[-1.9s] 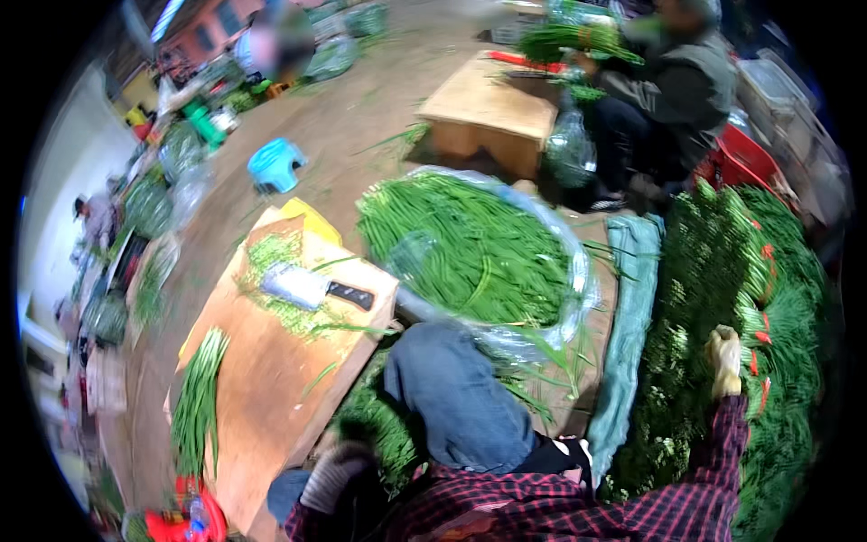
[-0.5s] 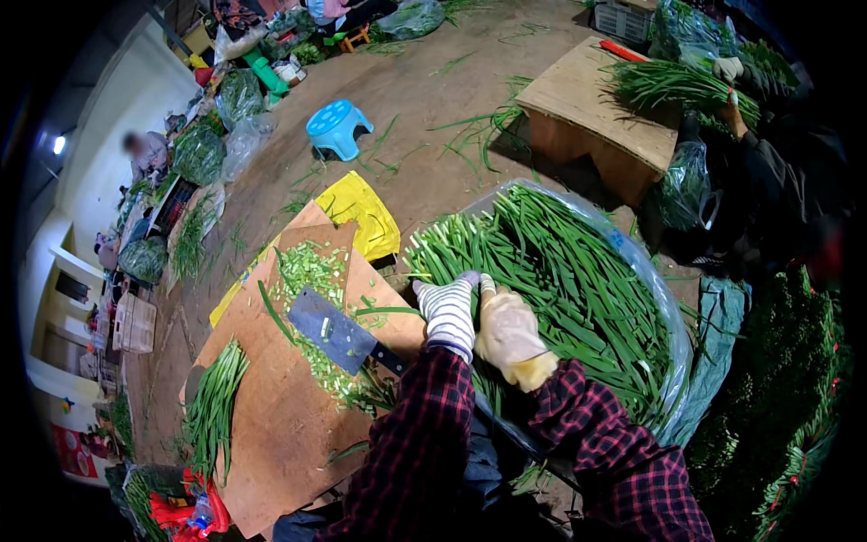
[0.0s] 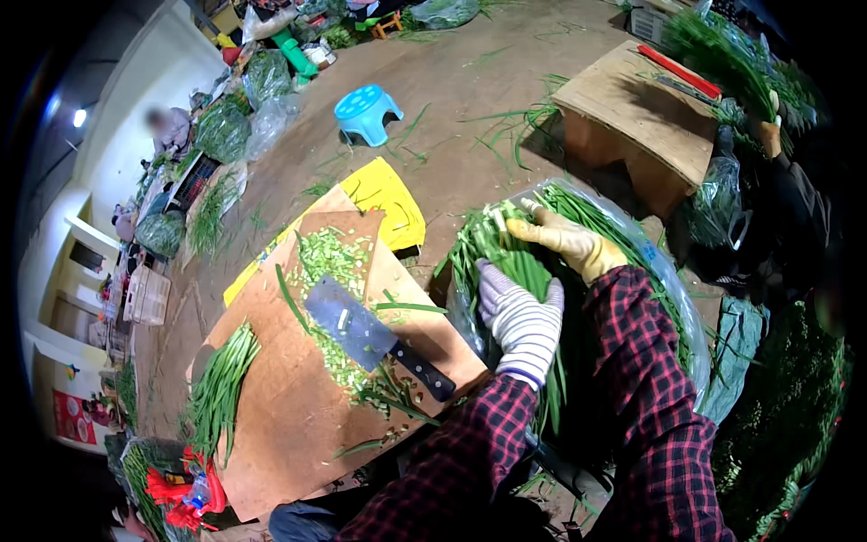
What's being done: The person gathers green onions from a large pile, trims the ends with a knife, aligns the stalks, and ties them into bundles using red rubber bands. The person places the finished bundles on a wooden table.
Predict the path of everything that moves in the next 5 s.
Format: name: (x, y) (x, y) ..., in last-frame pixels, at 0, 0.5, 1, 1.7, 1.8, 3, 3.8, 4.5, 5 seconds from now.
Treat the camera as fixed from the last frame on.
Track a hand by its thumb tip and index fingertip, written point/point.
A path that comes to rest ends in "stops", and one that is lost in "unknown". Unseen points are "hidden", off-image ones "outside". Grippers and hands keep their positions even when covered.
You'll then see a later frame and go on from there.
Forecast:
large bunch of green onions: (526, 282) (559, 310) (574, 299) (590, 317) (586, 316) (660, 403) (290, 466) (350, 471) (280, 460)
left hand: (556, 285)/(477, 263) (548, 281)/(515, 245) (577, 280)/(521, 224) (608, 316)/(534, 240) (612, 321)/(540, 242) (535, 455)/(525, 401) (332, 507)/(364, 499) outside/(403, 525) (335, 523)/(280, 459)
right hand: (505, 232)/(522, 207) (552, 233)/(544, 225) (573, 244)/(562, 220) (590, 255)/(577, 219) (590, 261)/(578, 220) unknown

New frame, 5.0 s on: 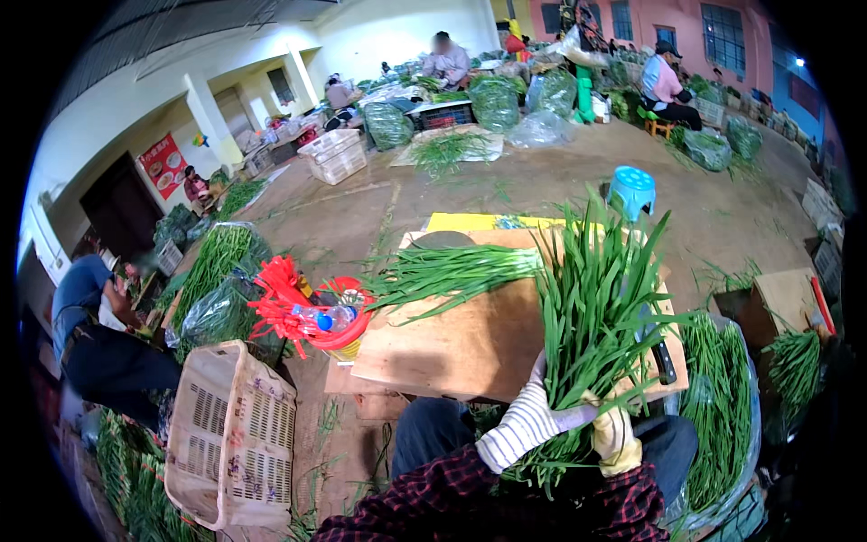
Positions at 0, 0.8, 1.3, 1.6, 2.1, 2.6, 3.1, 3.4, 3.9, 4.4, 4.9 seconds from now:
large bunch of green onions: (585, 346) (591, 250) (549, 250) (567, 257) (493, 247) (487, 268) (475, 302) (479, 306) (463, 325) (489, 314) (476, 307)
left hand: (591, 412)/(565, 348) (586, 330)/(584, 273) (541, 314)/(546, 296) (571, 292)/(577, 274) (501, 236)/(516, 225) (492, 255)/(497, 252) (448, 249)/(459, 254) (452, 260)/(462, 260) (429, 274)/(446, 282) (450, 261)/(469, 264) (437, 249)/(453, 250)
right hand: (591, 397)/(583, 387) (592, 302)/(581, 274) (547, 289)/(561, 253) (568, 302)/(576, 244) (570, 400)/(579, 403) (536, 384)/(564, 343) (558, 459)/(561, 446) (538, 432)/(579, 370) (547, 443)/(549, 430) (557, 410)/(555, 396) (520, 421)/(518, 391)

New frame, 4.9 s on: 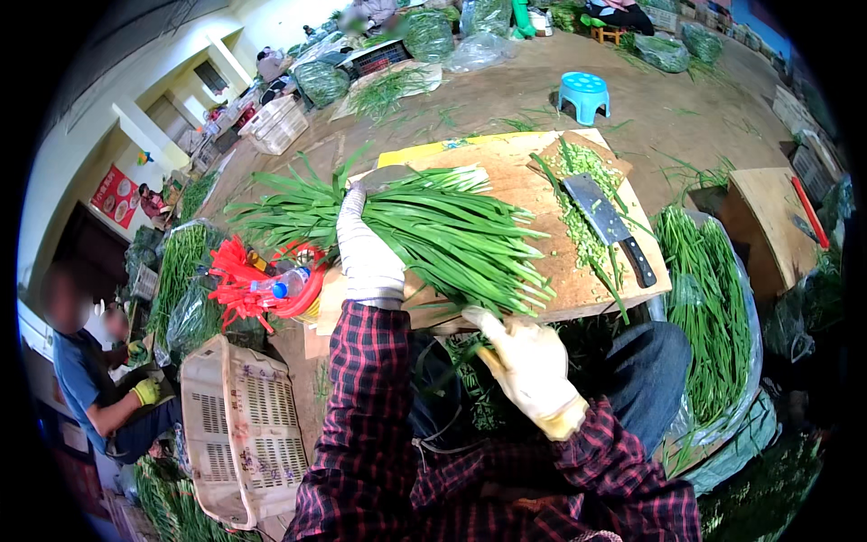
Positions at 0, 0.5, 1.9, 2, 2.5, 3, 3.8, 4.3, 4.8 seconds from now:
large bunch of green onions: (413, 233) (441, 229) (413, 249) (426, 244) (422, 248) (406, 252) (411, 267) (387, 277) (392, 284)
left hand: (356, 183)/(376, 180) (345, 186)/(372, 175) (316, 207)/(337, 204) (326, 196)/(346, 195) (342, 185)/(377, 183) (330, 186)/(337, 189) (371, 214)/(392, 213) (329, 219)/(344, 235) (321, 217)/(343, 221)
right hand: (486, 348)/(477, 315) (522, 317)/(497, 299) (544, 321)/(535, 300) (513, 297)/(498, 287) (529, 316)/(512, 302) (584, 439)/(574, 439) (518, 341)/(530, 313) (570, 377)/(574, 365) (577, 341)/(566, 336)

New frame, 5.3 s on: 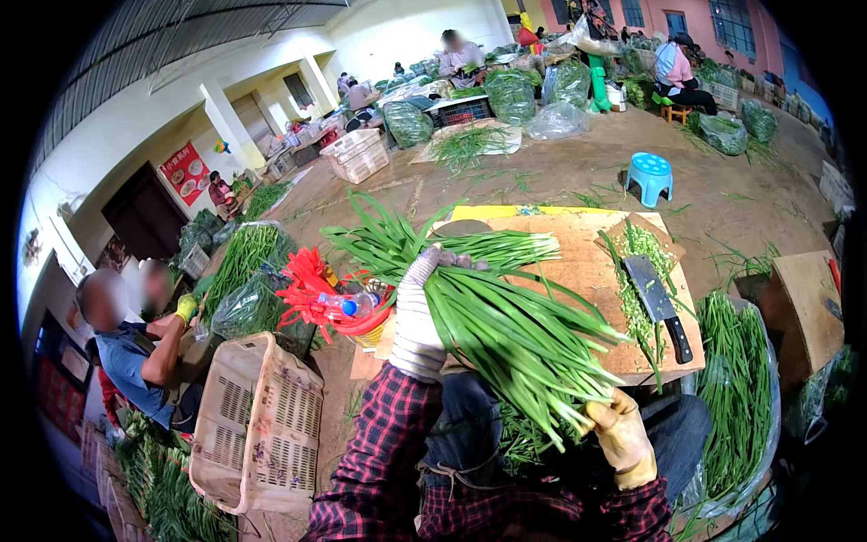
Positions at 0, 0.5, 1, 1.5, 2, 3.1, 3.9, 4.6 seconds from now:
large bunch of green onions: (481, 314) (463, 317) (481, 289) (508, 293) (486, 293) (481, 278) (471, 279) (495, 283)
left hand: (431, 247)/(446, 259) (412, 250)/(419, 267) (429, 225)/(441, 234) (444, 222)/(456, 228) (408, 227)/(420, 233) (429, 199)/(440, 211) (401, 220)/(413, 226) (417, 230)/(440, 231)
right hand: (593, 406)/(584, 400) (584, 437)/(589, 431) (565, 405)/(573, 371) (572, 360)/(551, 349) (545, 404)/(551, 367) (584, 457)/(583, 461) (554, 448)/(576, 417) (578, 394)/(586, 372)

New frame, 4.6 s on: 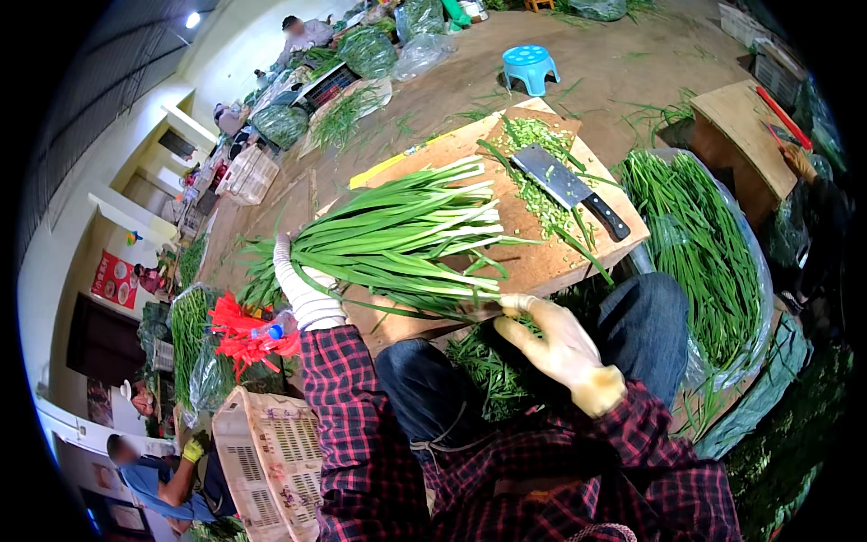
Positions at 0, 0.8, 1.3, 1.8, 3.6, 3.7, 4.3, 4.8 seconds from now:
large bunch of green onions: (379, 247) (385, 246) (385, 239) (388, 246) (402, 261) (401, 259) (395, 276) (377, 290)
left hand: (280, 237)/(303, 226) (286, 231)/(303, 225) (290, 224)/(306, 214) (295, 228)/(315, 219) (304, 239)/(321, 230) (302, 240)/(319, 230) (284, 248)/(302, 244) (282, 263)/(296, 257)
right hand: (502, 327)/(504, 298) (494, 312)/(493, 296) (472, 314)/(460, 305) (470, 326)/(480, 316) (520, 309)/(519, 300) (523, 314)/(518, 311) (532, 288)/(530, 271) (529, 330)/(527, 299)

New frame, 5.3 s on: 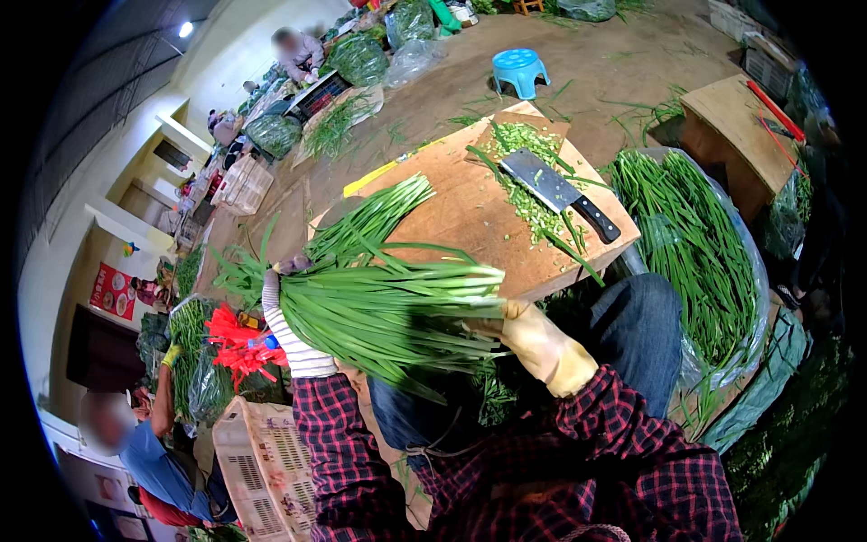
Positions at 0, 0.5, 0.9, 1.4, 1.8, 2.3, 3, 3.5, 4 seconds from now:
large bunch of green onions: (368, 309) (364, 311) (374, 315) (363, 341) (345, 404) (337, 439) (326, 457) (324, 467) (322, 475)
left hand: (272, 271)/(285, 268) (266, 281)/(277, 276) (270, 280)/(284, 280) (270, 323)/(276, 313) (291, 432)/(288, 420) (301, 485)/(294, 467) (308, 487)/(317, 493) (305, 499)/(316, 505) (304, 498)/(318, 509)
right hand: (471, 326)/(455, 313) (480, 325)/(484, 301) (478, 320)/(466, 307) (491, 316)/(491, 292) (562, 350)/(562, 325) (527, 350)/(532, 349) (449, 413)/(464, 407) (446, 392)/(437, 373) (435, 386)/(411, 372)

